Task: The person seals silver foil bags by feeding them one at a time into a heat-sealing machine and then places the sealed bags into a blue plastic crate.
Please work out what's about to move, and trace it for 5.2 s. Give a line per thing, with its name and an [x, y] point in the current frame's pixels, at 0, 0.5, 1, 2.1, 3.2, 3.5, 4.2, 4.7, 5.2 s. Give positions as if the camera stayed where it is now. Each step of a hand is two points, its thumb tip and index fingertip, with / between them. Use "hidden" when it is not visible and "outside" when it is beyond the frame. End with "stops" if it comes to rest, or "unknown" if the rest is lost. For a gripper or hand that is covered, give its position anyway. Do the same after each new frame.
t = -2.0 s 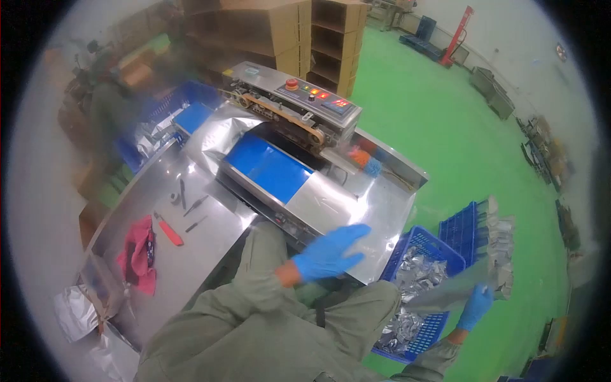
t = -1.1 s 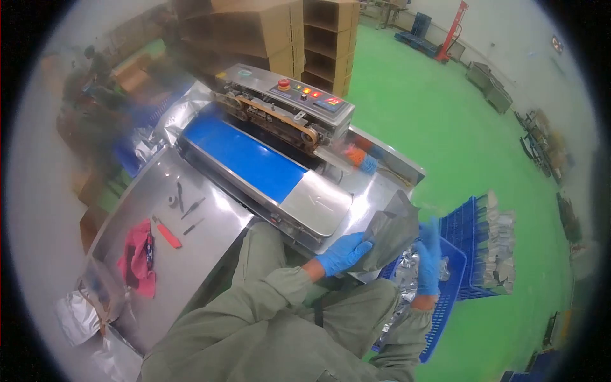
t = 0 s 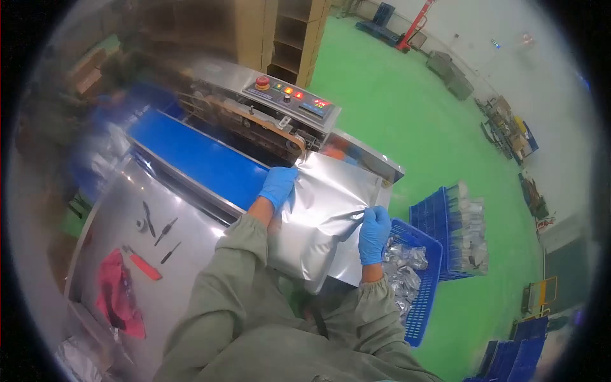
silver foil bag: [323, 215] [283, 197] [238, 172] [226, 146] hidden hidden hidden hidden hidden
silver foil bag: hidden hidden hidden [372, 270] [387, 245] [386, 244] [317, 216] [288, 202] [198, 175]
left hand: [295, 170]/[297, 179] [260, 150]/[258, 156] [217, 154]/[210, 145] [265, 296]/[263, 271] [379, 244]/[377, 240] [372, 237]/[372, 234] [291, 173]/[291, 178] [263, 149]/[263, 158] [205, 189]/[196, 170]
right hand: [370, 211]/[368, 217] [332, 181]/[326, 189] [397, 271]/[393, 273] [385, 275]/[385, 279] [425, 259]/[424, 250] [430, 261]/[430, 254] [368, 208]/[366, 214] [339, 187]/[331, 192] [395, 276]/[397, 276]

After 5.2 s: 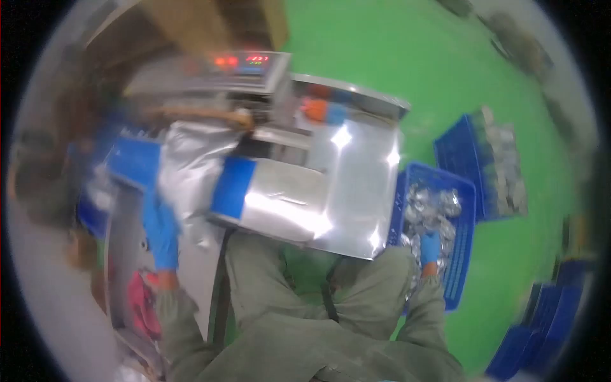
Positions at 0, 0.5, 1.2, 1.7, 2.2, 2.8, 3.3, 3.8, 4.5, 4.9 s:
silver foil bag: [191, 172] [115, 161] [115, 161] [115, 161] hidden hidden hidden hidden hidden hidden
silver foil bag with white label: hidden [437, 199] [469, 200] [462, 265] [427, 251] [397, 298] [263, 220] [232, 201] [246, 151] [246, 151]
left hand: [165, 206]/[153, 190] [226, 292]/[221, 283] [290, 278]/[289, 261] [440, 208]/[443, 193] [389, 201]/[385, 193] [321, 183]/[333, 180] [254, 144]/[263, 152] [224, 130]/[228, 132] [159, 237]/[149, 225] [189, 251]/[175, 238]
right hand: [422, 232]/[425, 231] [435, 205]/[447, 204] [490, 179]/[488, 185] [483, 179]/[481, 185] [426, 243]/[427, 221] [483, 235]/[479, 230] [348, 170]/[352, 185] [309, 150]/[302, 158] [425, 215]/[426, 218] [415, 199]/[416, 202]

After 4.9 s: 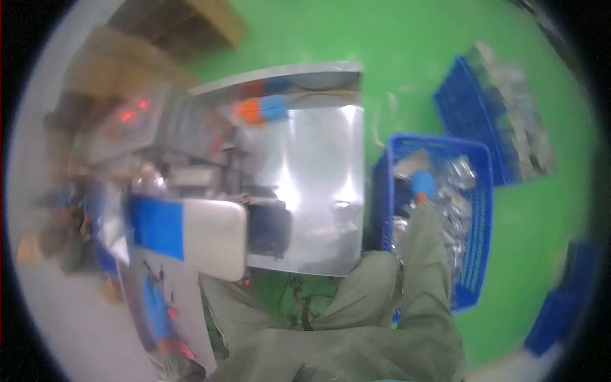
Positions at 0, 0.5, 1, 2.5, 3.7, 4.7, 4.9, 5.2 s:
silver foil bag: [411, 166] [438, 158] [242, 327] [127, 278] [69, 275] [69, 275] [69, 275] hidden
silver foil bag: hidden hidden hidden hidden [417, 207] outside [277, 352] [273, 346]
left hand: [155, 290]/[145, 279] [171, 290]/[170, 276] [275, 279]/[271, 233] [159, 176]/[171, 177] [149, 286]/[140, 275] [281, 342]/[268, 298] [296, 288]/[301, 249] [291, 274]/[287, 241]
right hand: [414, 173]/[418, 176] [475, 144]/[463, 155] [413, 239]/[400, 247] [206, 193]/[214, 203] [424, 204]/[426, 202] [513, 267]/[486, 276] [400, 205]/[388, 191] [377, 233]/[362, 220]

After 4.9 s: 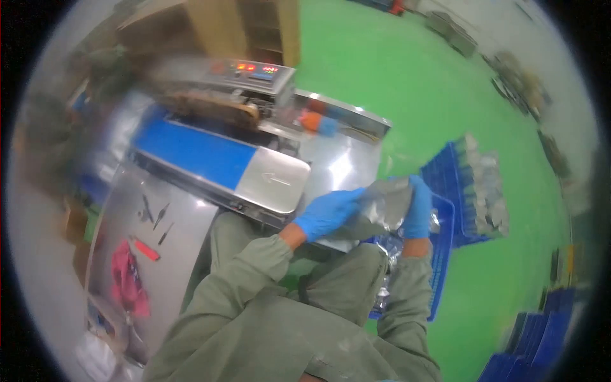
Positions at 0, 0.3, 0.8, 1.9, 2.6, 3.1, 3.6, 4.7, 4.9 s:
silver foil bag: [380, 208] [380, 203] [308, 138] [213, 155] [242, 129] [242, 129] [242, 129] hidden hidden
silver foil bag with white label: hidden hidden hidden hidden hidden [417, 251] [412, 242] [363, 205] [370, 198]
left hand: [358, 210]/[367, 189] [356, 203]/[362, 181] [272, 120]/[282, 123] [218, 122]/[219, 128] [206, 224]/[189, 206] [231, 260]/[217, 241] [228, 263]/[208, 243] [353, 183]/[353, 179] [335, 178]/[340, 179]
right hand: [414, 181]/[408, 177] [397, 199]/[390, 192] [417, 178]/[413, 174] [293, 143]/[287, 151] [397, 255]/[402, 257] [405, 251]/[421, 258] [418, 247]/[417, 246] [389, 214]/[397, 194] [409, 217]/[411, 205]

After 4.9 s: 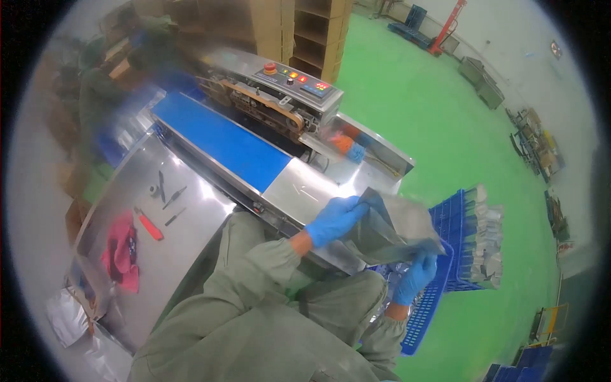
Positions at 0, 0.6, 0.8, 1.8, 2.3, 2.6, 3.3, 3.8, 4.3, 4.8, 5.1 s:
silver foil bag with white label: [393, 229] [307, 190] [298, 182] [232, 117] [229, 106] [229, 106] [229, 106] hidden hidden hidden hidden
silver foil bag: hidden hidden hidden hidden hidden hidden [432, 255] [393, 234] [391, 229] [396, 233] [371, 195]
left hand: [367, 205]/[369, 207] [293, 148]/[293, 155] [288, 139]/[292, 149] [212, 167]/[197, 144] [195, 183]/[174, 163] [200, 198]/[183, 177] [337, 223]/[347, 208] [367, 224]/[376, 204] [370, 216]/[381, 206] [377, 222]/[388, 214] [351, 166]/[358, 168]
right hand: [421, 252]/[424, 242] [358, 185]/[352, 193] [352, 178]/[347, 187] [390, 266]/[386, 269] [374, 282]/[372, 284] [379, 283]/[378, 284] [466, 263]/[466, 261] [427, 227]/[419, 224] [400, 243]/[401, 241] [407, 248]/[411, 244] [451, 257]/[447, 251]

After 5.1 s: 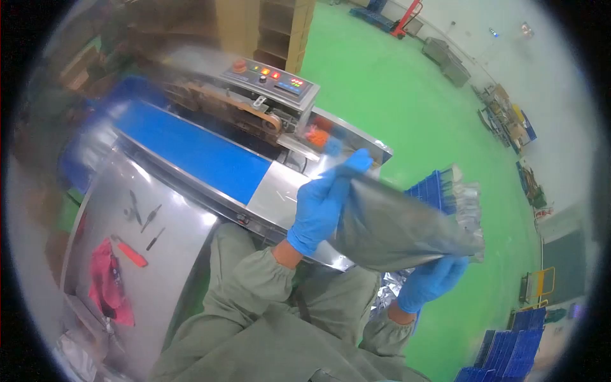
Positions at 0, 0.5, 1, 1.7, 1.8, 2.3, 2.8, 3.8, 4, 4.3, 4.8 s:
silver foil bag: [396, 227] [292, 193] [264, 179] [244, 151] [244, 151] [244, 151] [244, 151] hidden hidden hidden hidden
silver foil bag: hidden hidden hidden hidden hidden [358, 289] [410, 272] [383, 233] [387, 231] [388, 214] [310, 184]
left hand: [350, 177]/[355, 177] [272, 150]/[275, 158] [251, 135]/[247, 136] [221, 257]/[203, 233] [248, 287]/[242, 260] [247, 286]/[245, 261] [324, 275]/[336, 260] [370, 231]/[375, 223] [358, 223]/[362, 219] [337, 166]/[345, 166] [259, 125]/[271, 127]
right hand: [451, 255]/[446, 249] [347, 189]/[346, 197] [318, 167]/[314, 171] [379, 296]/[376, 297] [377, 295]/[376, 297] [366, 290]/[365, 292] [427, 262]/[423, 260] [397, 232]/[402, 222] [410, 240]/[412, 233] [449, 243]/[451, 234] [370, 183]/[375, 172]

